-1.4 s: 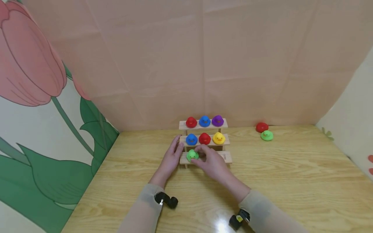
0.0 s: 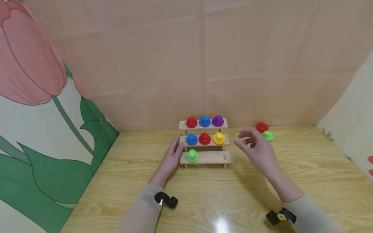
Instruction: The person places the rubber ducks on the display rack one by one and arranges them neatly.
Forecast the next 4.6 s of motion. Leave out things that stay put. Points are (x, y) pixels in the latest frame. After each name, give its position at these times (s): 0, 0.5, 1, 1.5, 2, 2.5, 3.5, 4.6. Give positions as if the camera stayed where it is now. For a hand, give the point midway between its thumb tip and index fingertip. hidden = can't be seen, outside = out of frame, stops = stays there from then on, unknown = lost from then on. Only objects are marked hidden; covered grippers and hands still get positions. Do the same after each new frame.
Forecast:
right hand: (244, 137) (265, 130) (276, 128) (275, 129) (274, 132) (274, 132) (276, 133) (270, 134)

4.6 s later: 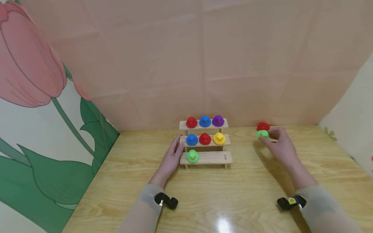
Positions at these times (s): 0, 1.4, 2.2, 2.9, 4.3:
green rubber duck: (263, 135) (238, 142) (222, 151) (210, 155) (206, 156)
right hand: (271, 133) (246, 142) (229, 151) (217, 155) (212, 156)

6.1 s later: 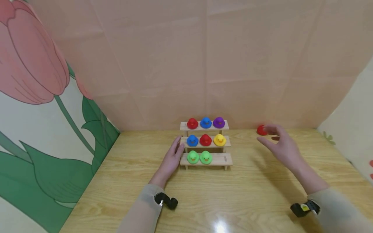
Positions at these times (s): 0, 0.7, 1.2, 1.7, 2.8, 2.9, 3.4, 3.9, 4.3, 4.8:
red rubber duck: (262, 130) (262, 130) (262, 130) (264, 129) (264, 133) (264, 133) (263, 135) (264, 137) (268, 136) (265, 139)
right hand: (268, 133) (275, 127) (274, 126) (269, 129) (267, 132) (268, 132) (270, 134) (270, 136) (271, 136) (265, 140)

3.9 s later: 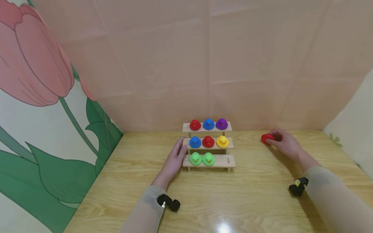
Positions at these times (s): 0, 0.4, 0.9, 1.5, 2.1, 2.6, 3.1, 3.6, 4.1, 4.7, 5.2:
red rubber duck: (268, 138) (272, 138) (268, 141) (267, 145) (266, 146) (266, 146) (262, 147) (252, 151) (239, 156) (228, 160) (225, 159)
right hand: (274, 137) (275, 138) (269, 141) (270, 146) (270, 145) (271, 145) (267, 148) (257, 152) (244, 157) (232, 161) (231, 161)

